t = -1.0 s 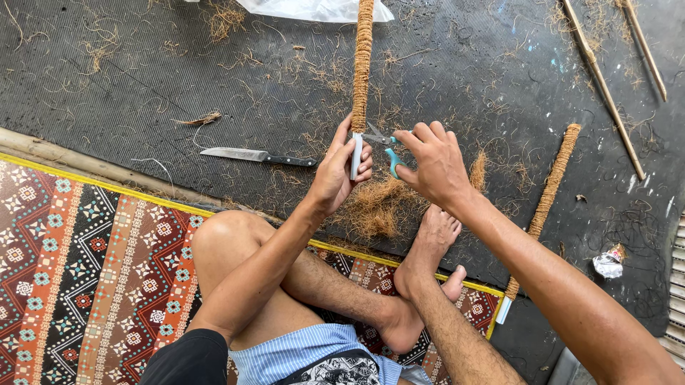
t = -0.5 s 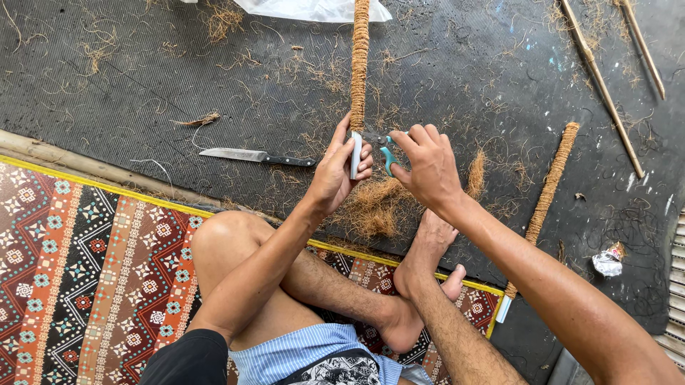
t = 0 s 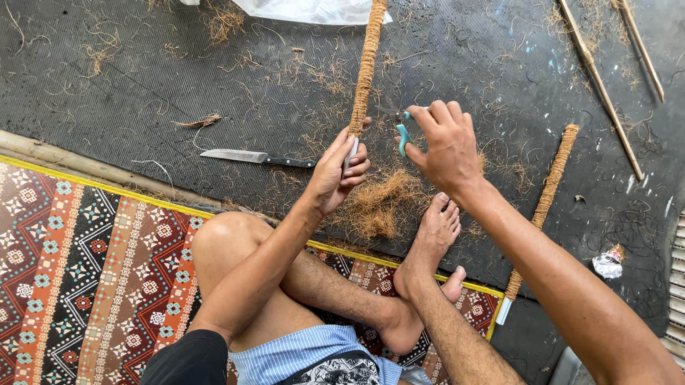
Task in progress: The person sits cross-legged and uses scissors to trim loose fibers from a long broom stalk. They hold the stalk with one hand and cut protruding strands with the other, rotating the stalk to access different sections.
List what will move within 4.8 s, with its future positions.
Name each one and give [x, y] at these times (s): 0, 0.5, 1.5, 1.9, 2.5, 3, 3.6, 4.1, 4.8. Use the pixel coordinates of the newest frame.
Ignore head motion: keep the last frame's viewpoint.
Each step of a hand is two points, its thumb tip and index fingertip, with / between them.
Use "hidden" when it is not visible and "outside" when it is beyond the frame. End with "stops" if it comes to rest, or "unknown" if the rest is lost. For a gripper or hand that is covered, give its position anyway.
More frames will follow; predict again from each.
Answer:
fiber-wrapped stalk with white end: [366, 70] [391, 76] [382, 75] [385, 76] [389, 77] [384, 76] [399, 81] [402, 82] [405, 84]
teal-handled scissors: [400, 123] [402, 135] [395, 139] [396, 136] [399, 138] [398, 134] [407, 123] [407, 127] [430, 108]
left hand: [352, 136]/[368, 120] [357, 143]/[369, 137] [357, 141]/[371, 131] [357, 142]/[377, 133] [354, 143]/[375, 144] [356, 142]/[378, 132] [366, 144]/[386, 135] [367, 145]/[390, 143] [364, 144]/[390, 149]
right hand: [401, 139]/[412, 114] [408, 147]/[408, 121] [404, 159]/[404, 128] [406, 150]/[408, 126] [403, 149]/[405, 127] [408, 152]/[411, 126] [411, 136]/[418, 115] [413, 139]/[417, 118] [425, 122]/[439, 101]

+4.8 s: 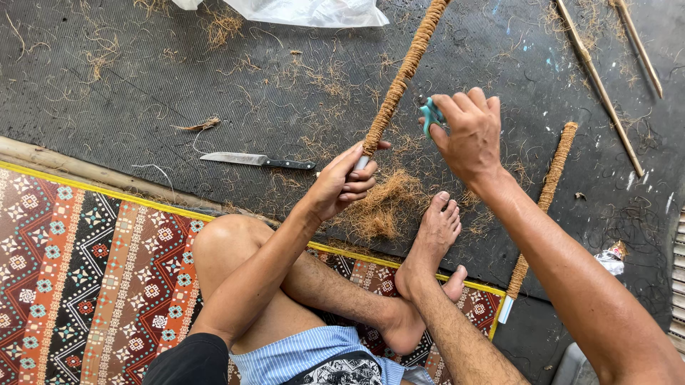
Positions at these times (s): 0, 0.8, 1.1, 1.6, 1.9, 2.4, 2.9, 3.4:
fiber-wrapped stalk with white end: [399, 84] [406, 89] [407, 90] [406, 90] [408, 90] [419, 95] [425, 97] [393, 106]
teal-handled scissors: [426, 108] [434, 93] [435, 102] [432, 103] [440, 96] [457, 78] [472, 78] [456, 158]
left hand: [360, 145]/[387, 149] [366, 152]/[389, 156] [365, 149]/[390, 156] [363, 150]/[389, 158] [364, 148]/[384, 162] [369, 150]/[389, 166] [371, 156]/[387, 165] [366, 157]/[361, 141]
right hand: [422, 122]/[434, 101] [436, 111]/[450, 90] [431, 116]/[451, 93] [434, 117]/[448, 93] [437, 111]/[454, 94] [458, 98]/[478, 80] [474, 86]/[484, 85] [462, 171]/[473, 153]

